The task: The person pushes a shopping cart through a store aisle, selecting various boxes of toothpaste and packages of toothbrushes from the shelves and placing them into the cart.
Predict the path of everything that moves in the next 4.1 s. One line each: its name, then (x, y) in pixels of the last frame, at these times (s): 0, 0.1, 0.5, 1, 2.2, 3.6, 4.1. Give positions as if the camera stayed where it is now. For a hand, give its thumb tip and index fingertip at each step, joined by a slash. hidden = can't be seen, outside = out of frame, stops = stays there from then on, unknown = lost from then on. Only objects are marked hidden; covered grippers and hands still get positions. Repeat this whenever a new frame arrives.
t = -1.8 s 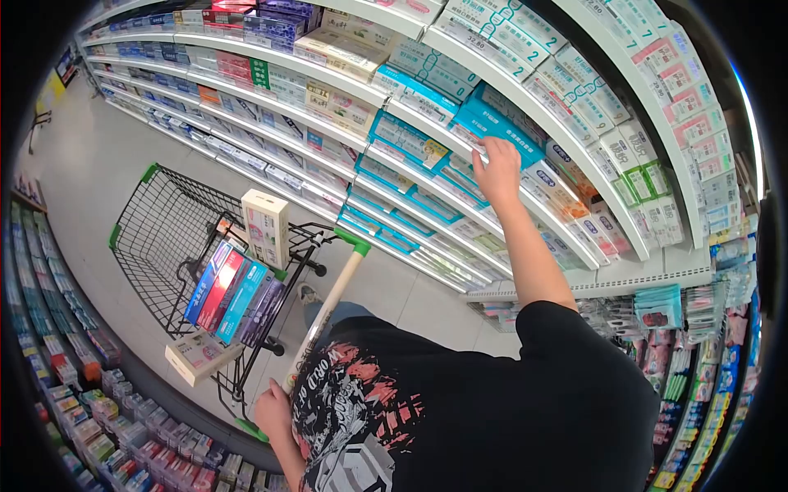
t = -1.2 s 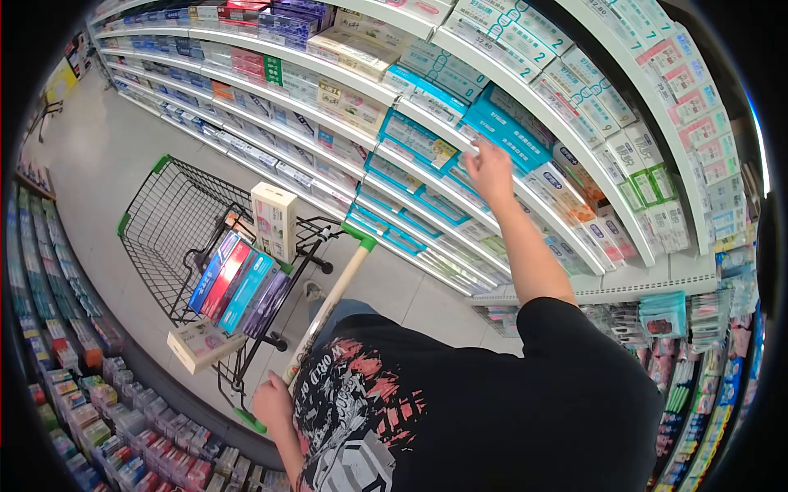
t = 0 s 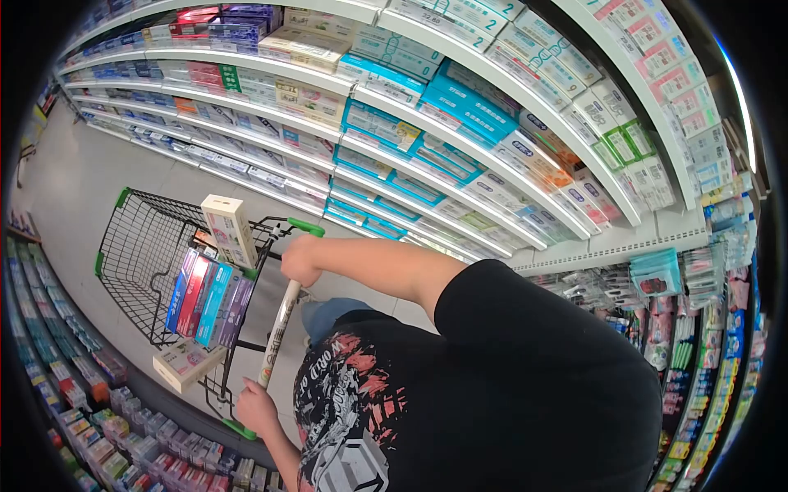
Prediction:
shopping cart with green trim: (197, 283) (194, 287) (185, 301) (167, 313) (216, 359) (305, 460) (293, 484)
left hand: (245, 377)/(254, 394) (246, 375)/(255, 392) (250, 374)/(264, 386) (248, 381)/(263, 390) (299, 411)/(310, 412) (375, 476)/(378, 475) outside
right hand: (309, 277)/(308, 277) (306, 273)/(304, 273) (304, 267)/(304, 266) (298, 276)/(296, 270) (329, 291)/(320, 283) (398, 390)/(389, 384) (396, 445)/(391, 438)

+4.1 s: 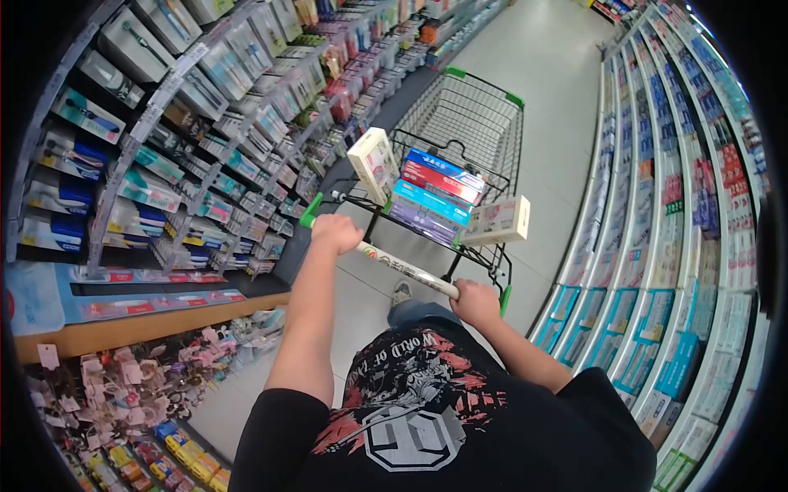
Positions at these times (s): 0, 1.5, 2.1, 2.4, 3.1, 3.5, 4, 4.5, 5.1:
shopping cart with green trim: (446, 170) (360, 163) (353, 168) (354, 170) (355, 170) (361, 164) (353, 163) (376, 172) (377, 172)
white, blue and yellow toothbrush pack: hidden (146, 221) (146, 221) (146, 218) (164, 233) (260, 234) (368, 239) (437, 219) (439, 219)
left hand: (358, 230)/(345, 235) (300, 204)/(295, 213) (130, 238)/(130, 241) (137, 230)/(140, 231) (158, 249)/(162, 247) (231, 232)/(236, 235) (289, 213)/(292, 203) (289, 218)/(286, 212) (288, 218)/(285, 215)
right hand: (453, 296)/(461, 293) (384, 285)/(394, 283) (346, 272)/(358, 270) (349, 273)/(360, 270) (345, 274)/(355, 272) (332, 278)/(349, 265) (404, 226)/(402, 226) (454, 192)/(457, 204) (450, 201)/(469, 195)

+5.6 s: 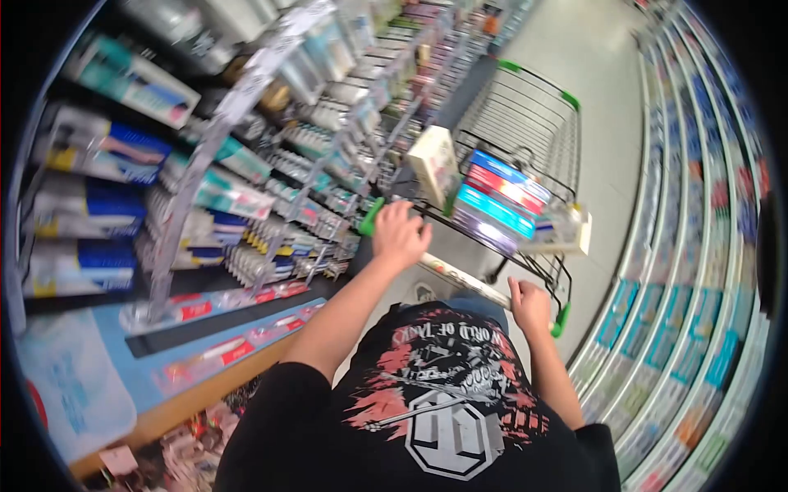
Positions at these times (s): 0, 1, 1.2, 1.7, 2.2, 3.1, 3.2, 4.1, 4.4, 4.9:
shopping cart with green trim: (507, 178) (516, 159) (527, 149) (538, 124) (543, 110) (545, 104) (545, 102) (554, 101) (563, 101) (602, 97)
gold and black toothbrush pack: (273, 98) (273, 98) (273, 98) (273, 98) (273, 98) (274, 99) (274, 95) (312, 108) (404, 111) (639, 117)
left hand: (426, 228)/(416, 225) (466, 206)/(451, 206) (470, 197)/(456, 196) (482, 171)/(468, 171) (487, 138)/(480, 132) (274, 102)/(259, 115) (277, 106)/(265, 115) (300, 121)/(291, 121) (375, 124)/(369, 120) (551, 138)/(548, 125)
right hand: (513, 281)/(519, 294) (539, 252)/(544, 261) (544, 245)/(547, 253) (553, 221)/(558, 232) (543, 214)/(553, 209) (549, 197)/(544, 190) (550, 198)/(546, 190) (544, 194)/(549, 194) (548, 186)/(548, 180) (611, 141)/(600, 140)

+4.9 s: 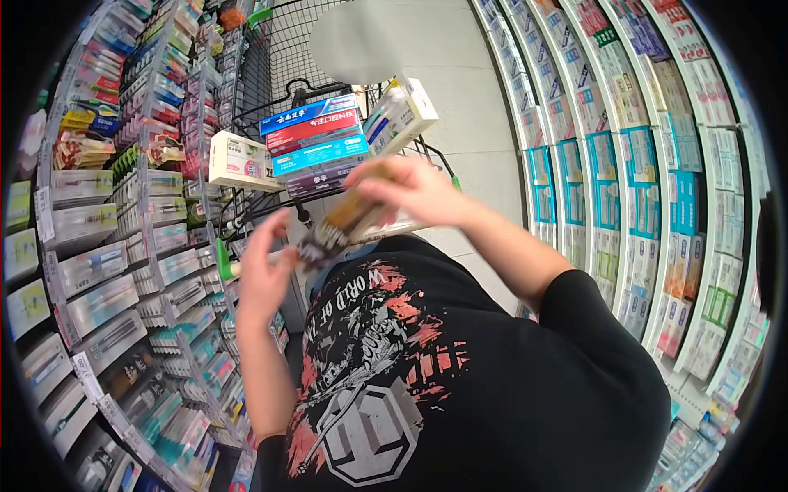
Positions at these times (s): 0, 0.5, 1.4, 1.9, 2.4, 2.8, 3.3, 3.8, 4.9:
shopping cart with green trim: (314, 117) (319, 116) (311, 118) (285, 127) (294, 113) (290, 92) (284, 58) (274, 35) (277, 34)
gold and black toothbrush pack: (345, 221) (392, 129) (390, 127) (403, 60) stops
left hand: (294, 242)/(284, 214) (225, 228)/(216, 236) (229, 232)/(224, 244) (219, 235)/(221, 243) (224, 215)/(227, 225) (219, 193)/(221, 205) (212, 152)/(210, 166) (213, 120)/(212, 137) (85, 150)/(86, 148)
right hand: (364, 185)/(351, 184) (408, 101)/(415, 111) (392, 126)/(396, 99) (372, 227)/(385, 225) (376, 194)/(393, 196) (368, 171)/(383, 176) (352, 134)/(367, 141) (327, 102)/(346, 106) (323, 89)/(341, 95)

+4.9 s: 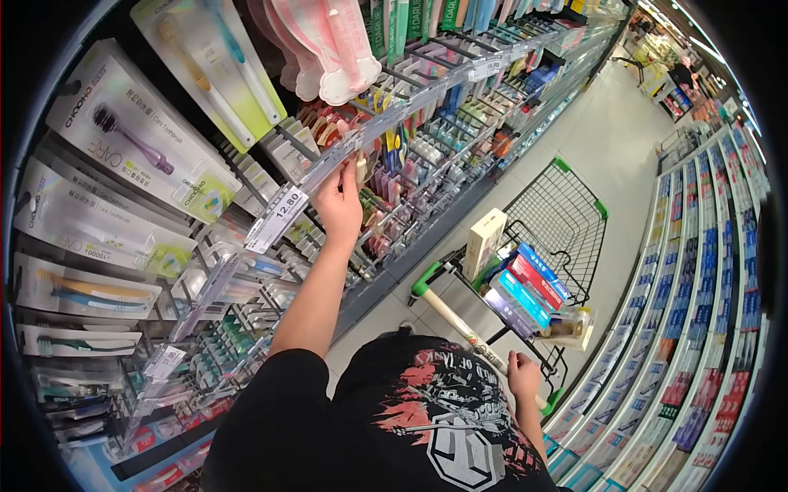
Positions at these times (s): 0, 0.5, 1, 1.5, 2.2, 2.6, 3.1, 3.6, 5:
shopping cart with green trim: (536, 268) (535, 271) (546, 270) (555, 270) (563, 267) (569, 252) (583, 237) (604, 216) (615, 184)
red cartoon toothbrush pack: (353, 160) (378, 165) (452, 222) (496, 233) (563, 165) stops
left hand: (351, 165)/(351, 160) (368, 174)/(370, 175) (456, 232)/(455, 226) (502, 240)/(496, 241) (492, 278)/(480, 276) (496, 285)/(483, 280) (521, 272)/(503, 268) (547, 247)/(530, 246) (557, 202)/(549, 203)
right hand: (512, 353)/(514, 363) (511, 353)/(513, 365) (510, 353)/(510, 364) (512, 353)/(512, 363) (518, 346)/(518, 358) (527, 339)/(526, 349) (550, 320)/(549, 330) (573, 293)/(570, 305) (594, 245)/(592, 259)

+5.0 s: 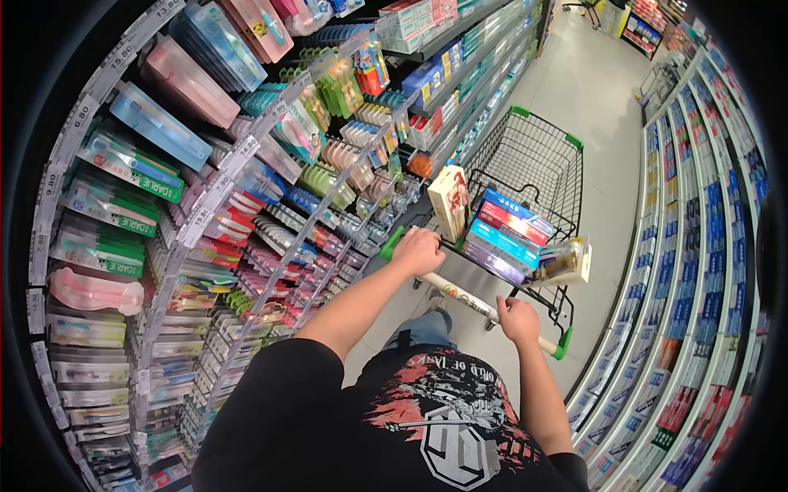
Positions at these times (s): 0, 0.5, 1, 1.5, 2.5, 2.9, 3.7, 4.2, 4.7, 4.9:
shopping cart with green trim: (515, 215) (522, 182) (524, 159) (523, 155) (530, 155) (530, 155) (534, 169) (534, 169) (535, 168) (539, 164)
green cartoon toothbrush pack: (341, 92) (341, 92) (338, 91) (341, 92) (460, 148) (485, 200) (480, 168) (481, 174) (487, 167) (487, 167)
left hand: (438, 254)/(432, 255) (451, 208)/(450, 204) (348, 90)/(328, 88) (349, 89)/(345, 94) (454, 162)/(457, 156) (460, 183)/(465, 180) (485, 155)/(471, 155) (491, 160)/(478, 161) (477, 170)/(461, 179) (473, 228)/(454, 233)
right hand: (499, 299)/(504, 312) (518, 278)/(525, 291) (532, 257)/(536, 269) (532, 253)/(538, 266) (522, 240)/(526, 238) (519, 231)/(518, 221) (535, 272)/(536, 279) (536, 271)/(538, 282) (537, 271)/(538, 282) (530, 269)/(535, 283)

